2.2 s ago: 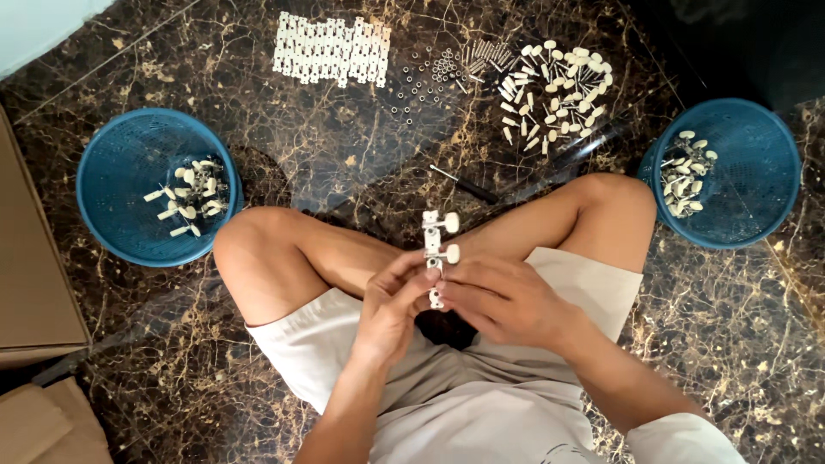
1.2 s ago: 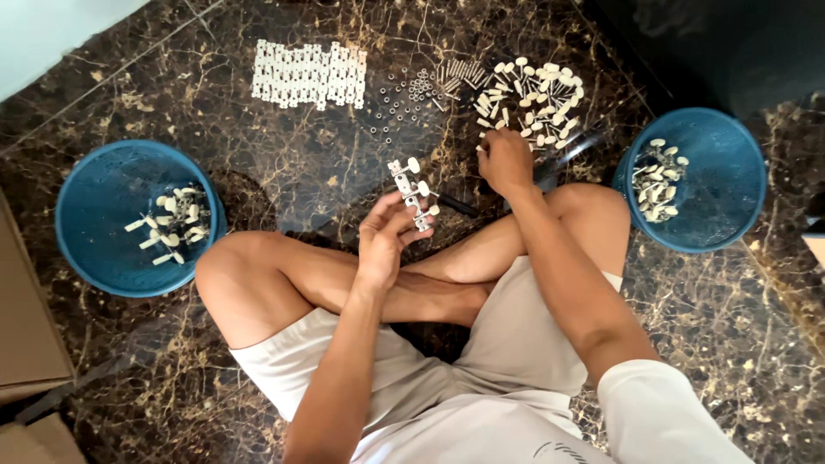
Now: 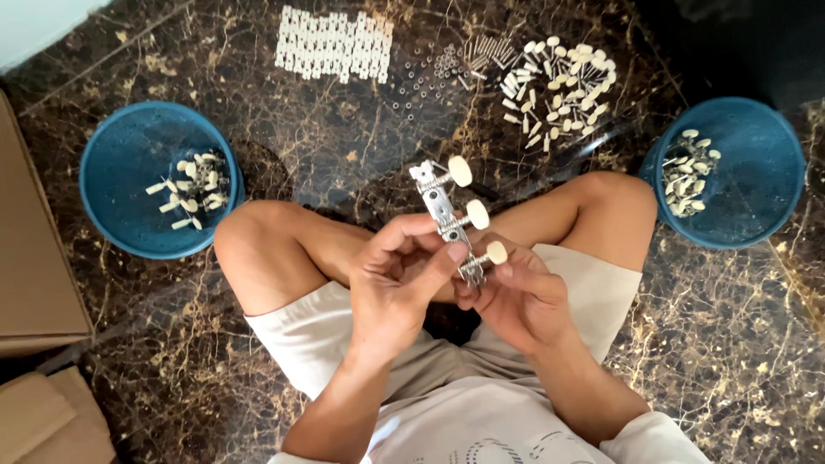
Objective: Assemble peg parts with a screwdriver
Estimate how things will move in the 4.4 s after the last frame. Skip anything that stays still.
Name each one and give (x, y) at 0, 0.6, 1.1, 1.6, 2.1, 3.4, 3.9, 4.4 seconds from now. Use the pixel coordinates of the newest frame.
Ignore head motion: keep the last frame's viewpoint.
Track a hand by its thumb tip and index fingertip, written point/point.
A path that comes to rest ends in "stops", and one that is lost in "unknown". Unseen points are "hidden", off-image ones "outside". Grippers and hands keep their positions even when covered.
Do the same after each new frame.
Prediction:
metal tuner plate with three cream pegs: (447, 224) (436, 220) (413, 225) (402, 239) (394, 242) (400, 242) (416, 237) (447, 248)
left hand: (460, 252)/(452, 230) (437, 245)/(431, 220) (423, 248)/(412, 221) (414, 258)/(405, 233) (405, 260)/(397, 237) (404, 259)/(397, 236) (424, 261)/(414, 232) (464, 278)/(452, 245)
right hand: (497, 268)/(475, 254) (465, 276)/(460, 264) (463, 200)/(469, 185) (410, 120)/(417, 117) (448, 158)/(453, 145) (461, 160)/(461, 147) (480, 205)/(490, 183) (499, 309)/(512, 300)

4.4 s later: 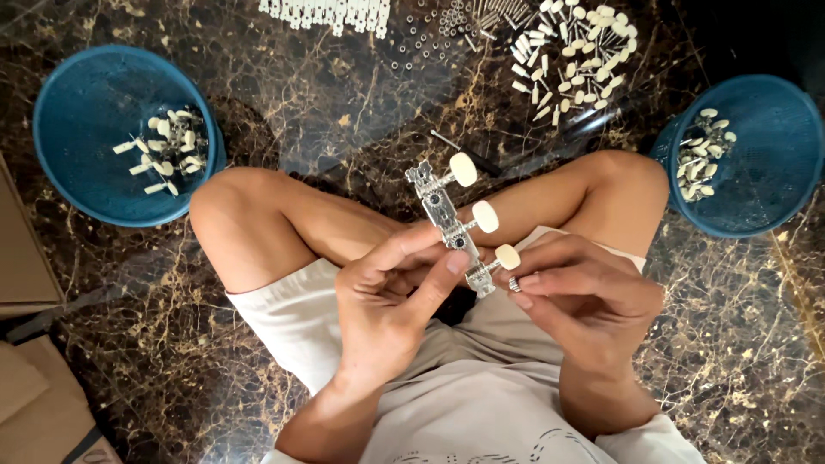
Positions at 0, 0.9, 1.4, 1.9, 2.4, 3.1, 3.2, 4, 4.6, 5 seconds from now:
metal tuner plate with three cream pegs: (451, 229) (453, 225) (459, 229) (460, 230) (461, 230) (463, 230) (464, 230) (466, 224) (426, 222) (401, 215)
small metal gear: (514, 284) (484, 276) (491, 284) (492, 287) (492, 288) (492, 285) (491, 284) (491, 281) (453, 276) (429, 265)
left hand: (468, 263)/(456, 226) (462, 264)/(447, 239) (467, 267)/(451, 237) (470, 271)/(454, 238) (472, 271)/(455, 238) (473, 272)/(455, 240) (473, 270)/(457, 240) (476, 260)/(469, 229) (433, 253)/(422, 224) (407, 243)/(397, 216)
right hand: (506, 299)/(522, 290) (495, 280)/(491, 279) (493, 294)/(514, 280) (491, 294)/(508, 279) (490, 294)/(506, 280) (492, 291)/(505, 283) (492, 288)/(506, 282) (494, 291)/(509, 281) (546, 122)/(549, 121) (478, 126)/(474, 121)

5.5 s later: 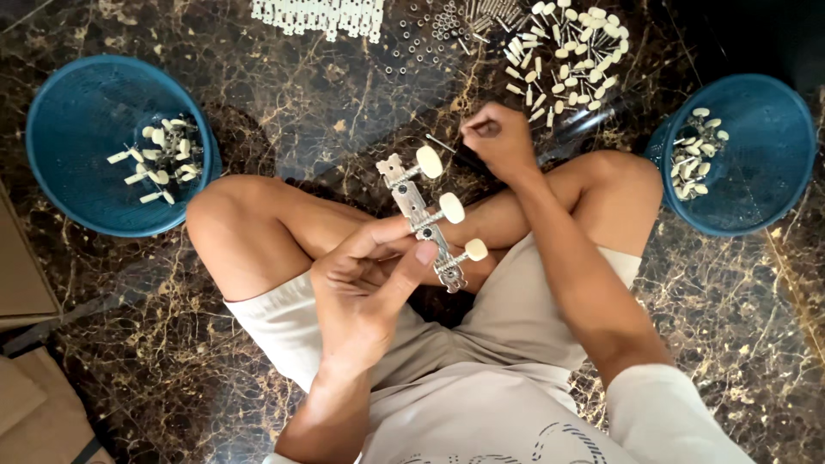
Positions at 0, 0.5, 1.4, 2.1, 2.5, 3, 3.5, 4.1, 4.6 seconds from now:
metal tuner plate with three cream pegs: (423, 223) (437, 224) (455, 236) (455, 235) (451, 237) (452, 238) (450, 237) (470, 240) (471, 239)
black-handled screwdriver: (464, 157) (464, 157) (464, 157) (464, 157) (464, 157) (464, 157) (463, 159) (748, 381) (613, 361)
small metal gear: (450, 276) (465, 274) hidden hidden (474, 286) (476, 292) (471, 293) (487, 295) (486, 291)
left hand: (429, 253)/(416, 228) (444, 253)/(436, 227) (461, 265)/(451, 237) (461, 266)/(450, 238) (457, 265)/(448, 240) (455, 266)/(444, 241) (450, 266)/(440, 239) (473, 267)/(466, 244) (475, 265)/(462, 243)
right hand: (463, 131)/(465, 130) (527, 258)/(548, 258) (484, 292)/(479, 281) (487, 302)/(479, 295) (482, 289)/(492, 286) (511, 151)/(515, 143) (484, 173)/(491, 161) (796, 378)/(678, 314) (652, 364)/(710, 319)

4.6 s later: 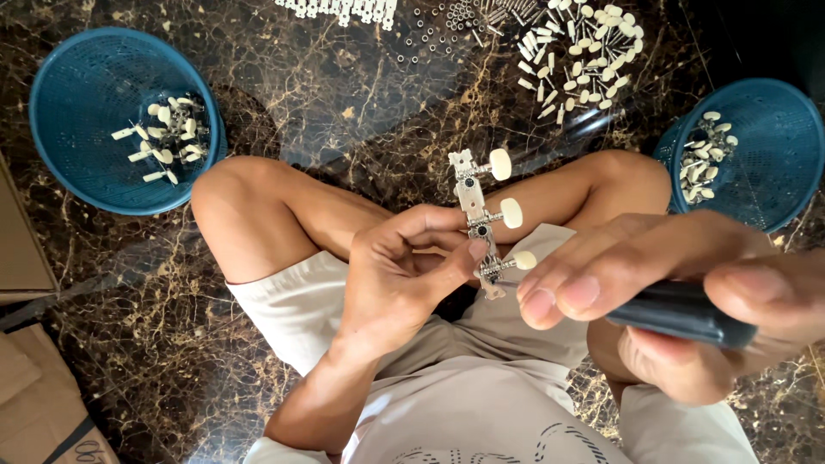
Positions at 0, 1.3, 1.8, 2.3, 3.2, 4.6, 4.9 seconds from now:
black-handled screwdriver: (651, 307) (593, 308) (584, 307) (582, 314) (585, 308) (592, 337) (616, 318)
right hand: (664, 344)/(735, 289) (653, 357)/(577, 284) (588, 357)/(619, 277) (666, 369)/(682, 372) (650, 330)/(627, 309) (626, 362)/(730, 393) (624, 329)/(697, 288)

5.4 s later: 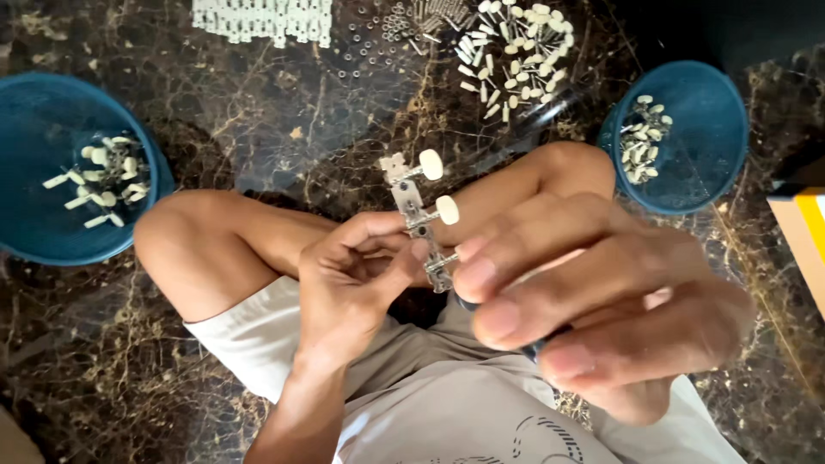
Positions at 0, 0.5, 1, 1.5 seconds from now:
black-handled screwdriver: (505, 329) (511, 321) (489, 320) (523, 316)
right hand: (596, 373)/(557, 368) (524, 387)/(585, 377) (581, 377)/(569, 376) (513, 356)/(577, 372)

